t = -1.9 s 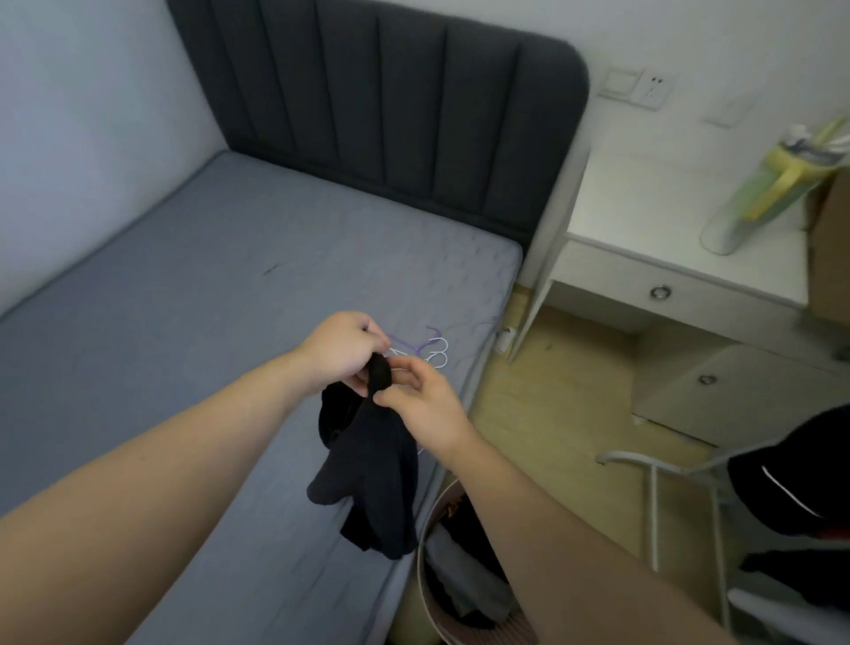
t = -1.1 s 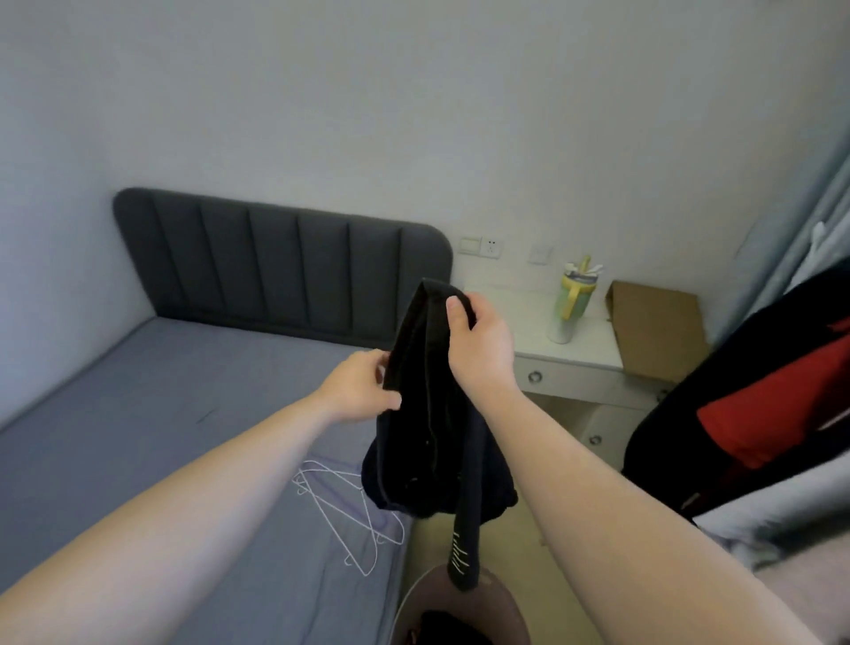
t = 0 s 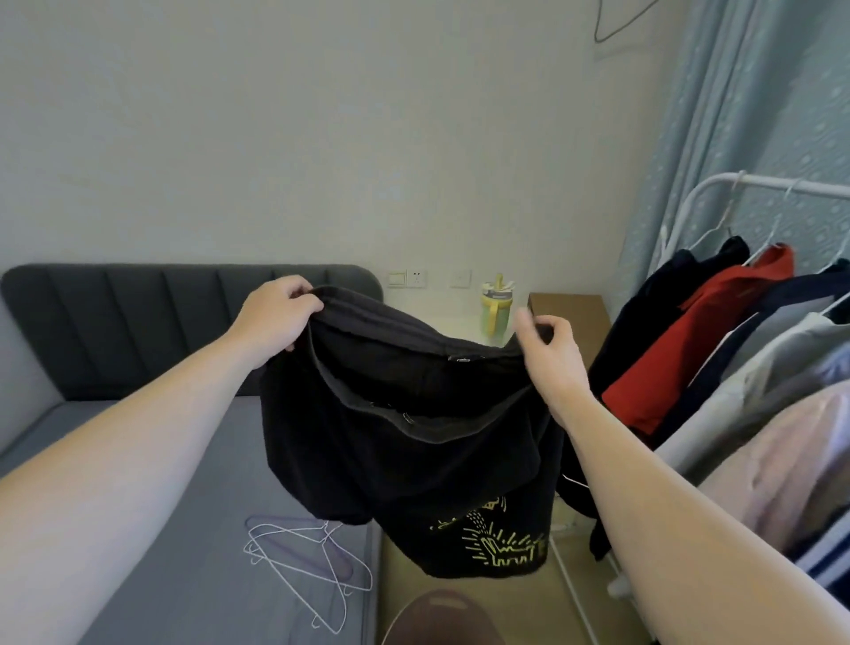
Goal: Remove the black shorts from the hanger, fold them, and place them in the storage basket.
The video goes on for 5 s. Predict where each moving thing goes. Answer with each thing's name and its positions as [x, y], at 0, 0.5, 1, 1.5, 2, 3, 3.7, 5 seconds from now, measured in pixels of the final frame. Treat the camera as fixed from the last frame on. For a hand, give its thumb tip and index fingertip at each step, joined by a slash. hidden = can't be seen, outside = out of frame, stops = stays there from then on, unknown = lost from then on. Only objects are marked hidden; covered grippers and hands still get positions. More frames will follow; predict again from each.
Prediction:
black shorts with yellow print: [412, 446] [394, 459] [402, 469] [390, 457] [418, 486] [401, 467] [422, 420] [421, 422]
left hand: [316, 298]/[318, 308] [250, 322]/[275, 311] [275, 350]/[286, 352] [290, 360]/[284, 348] [334, 355]/[331, 367] [444, 321]/[445, 324] [373, 285]/[379, 290] [400, 278]/[384, 274]
right hand: [520, 316]/[537, 316] [542, 390]/[520, 381] [493, 379]/[504, 374] [515, 390]/[512, 378] [500, 369]/[500, 379] [442, 387]/[456, 375] [472, 342]/[478, 335] [461, 327]/[481, 293]

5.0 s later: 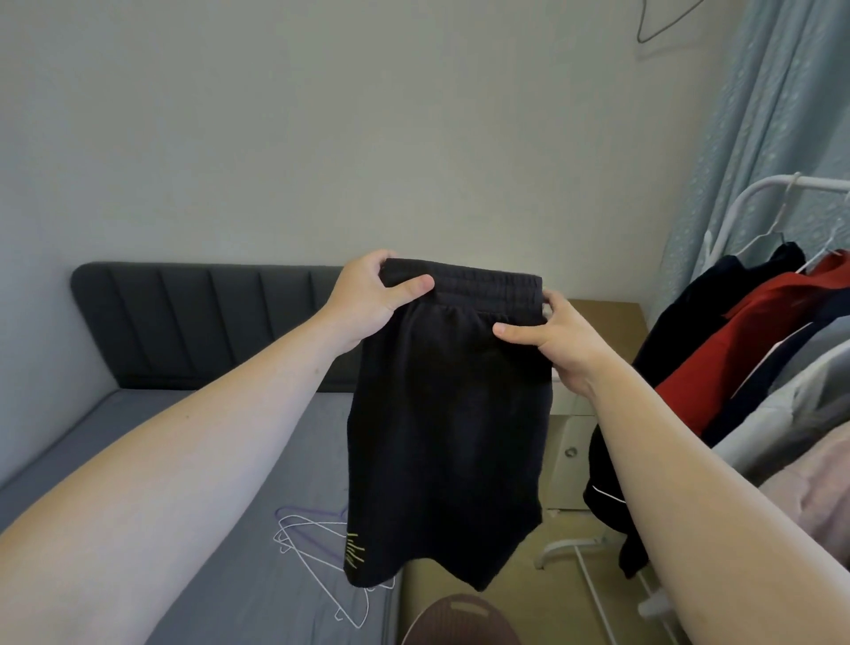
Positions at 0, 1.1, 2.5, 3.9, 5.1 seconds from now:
black shorts with yellow print: [449, 419] [476, 457] [512, 437] [450, 401] [438, 401]
left hand: [433, 278]/[417, 274] [444, 405]/[444, 378] [423, 495]/[415, 516] [273, 443]/[279, 446] [248, 422]/[254, 430]
right hand: [491, 327]/[511, 295] [445, 321]/[458, 309] [502, 278]/[504, 265] [557, 283]/[564, 280] [549, 276]/[551, 271]

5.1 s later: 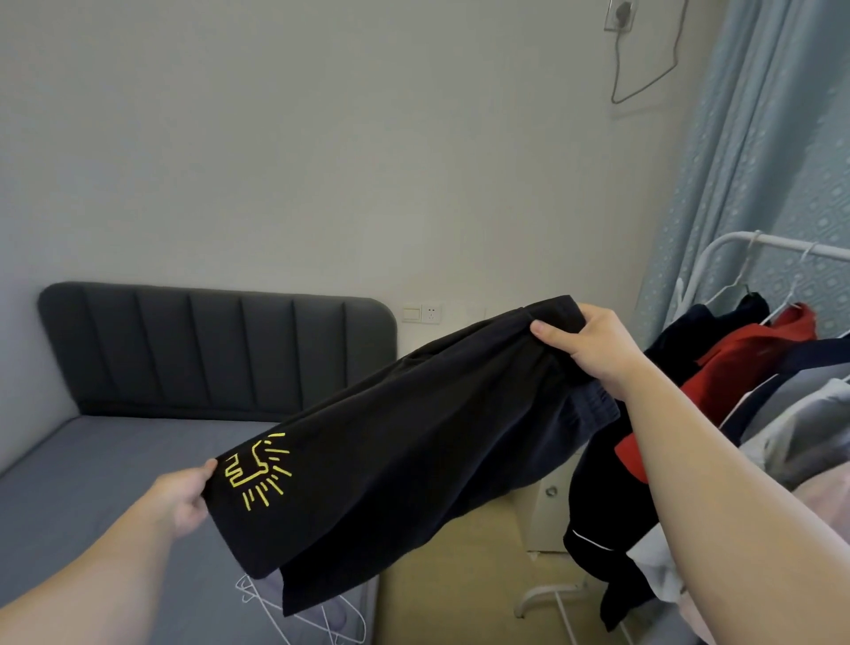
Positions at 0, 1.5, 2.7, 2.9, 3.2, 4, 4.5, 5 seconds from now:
black shorts with yellow print: [418, 446] [402, 457] [423, 512] [418, 503] [418, 484] [416, 481] [377, 485] [361, 469]
left hand: [217, 464]/[222, 472] [234, 392]/[224, 400] [430, 388]/[423, 409] [451, 379]/[438, 401] [434, 393]/[426, 388] [373, 405]/[411, 399] [315, 395]/[345, 375] [266, 388]/[292, 363]
right hand: [530, 324]/[533, 319] [554, 361]/[558, 362] [451, 401]/[454, 409] [458, 405]/[434, 401] [457, 425]/[440, 400] [386, 532]/[389, 504] [430, 529]/[434, 473] [419, 461]/[440, 445]

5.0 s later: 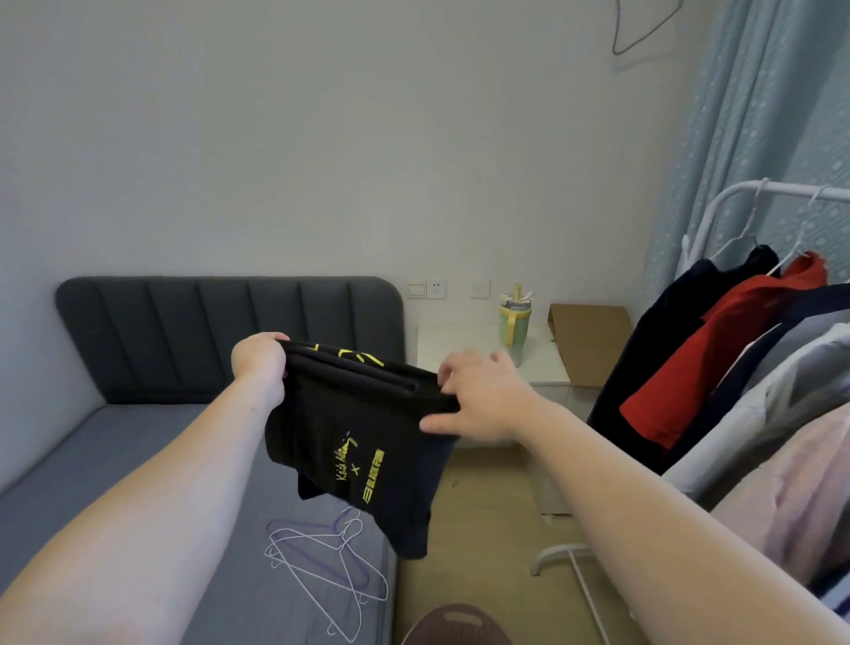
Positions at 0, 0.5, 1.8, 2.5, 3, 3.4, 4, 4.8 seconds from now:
black shorts with yellow print: [365, 432] [384, 422] [446, 446] [455, 410] [461, 374] [457, 452] [475, 620] outside
left hand: [271, 361]/[294, 336] [285, 372]/[307, 329] [461, 327]/[436, 347] [428, 299]/[433, 295] [390, 303]/[401, 308] [401, 401]/[405, 401] [425, 605]/[422, 573] outside
right hand: [419, 421]/[440, 407] [456, 369]/[463, 366] [461, 321]/[439, 333] [451, 443]/[452, 403] [564, 406]/[498, 407] [515, 499]/[507, 484] [537, 634]/[543, 597] outside

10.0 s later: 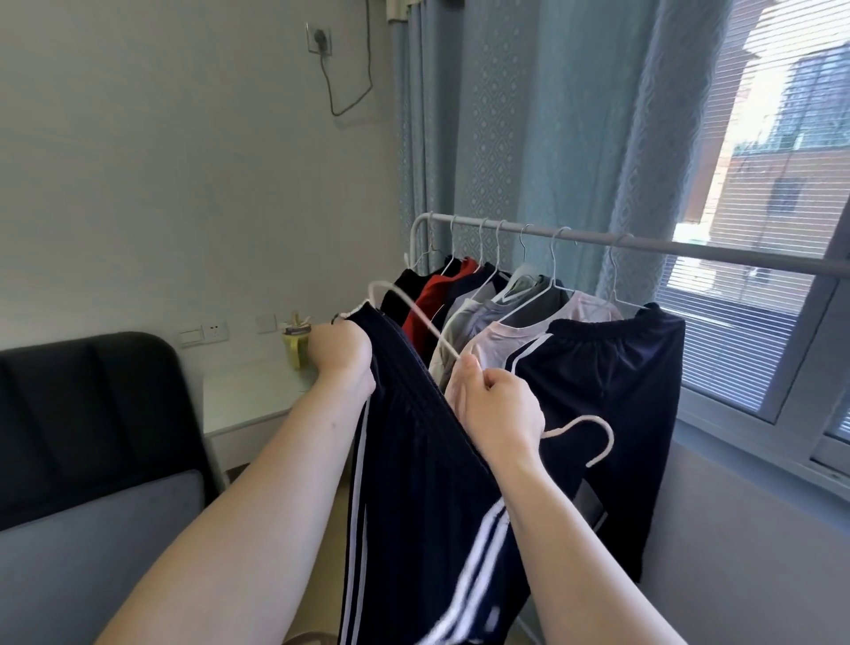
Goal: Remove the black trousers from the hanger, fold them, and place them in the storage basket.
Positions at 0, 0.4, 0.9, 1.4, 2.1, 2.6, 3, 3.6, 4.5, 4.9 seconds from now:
dark trousers with white side stripes: [425, 492] [404, 501] [368, 543] [348, 559] [309, 597] outside outside outside outside [226, 530]
pale pink hanger: [471, 399] [471, 374] [467, 421] [459, 414] [371, 419] [269, 524] [168, 576] outside outside outside
left hand: [346, 331]/[356, 322] [395, 293]/[420, 334] [442, 379]/[450, 391] [426, 424]/[424, 429] [355, 499]/[352, 481] [240, 625]/[235, 613] [159, 642]/[157, 630] outside [68, 568]/[82, 544] [146, 401]/[142, 384]
right hand: [474, 348]/[476, 403] [511, 310]/[500, 358] [534, 332]/[506, 357] [495, 298]/[490, 317] [382, 302]/[372, 308] [255, 427]/[254, 420] [197, 527]/[205, 527] outside/[191, 638] [160, 604]/[145, 604] [239, 460]/[252, 455]

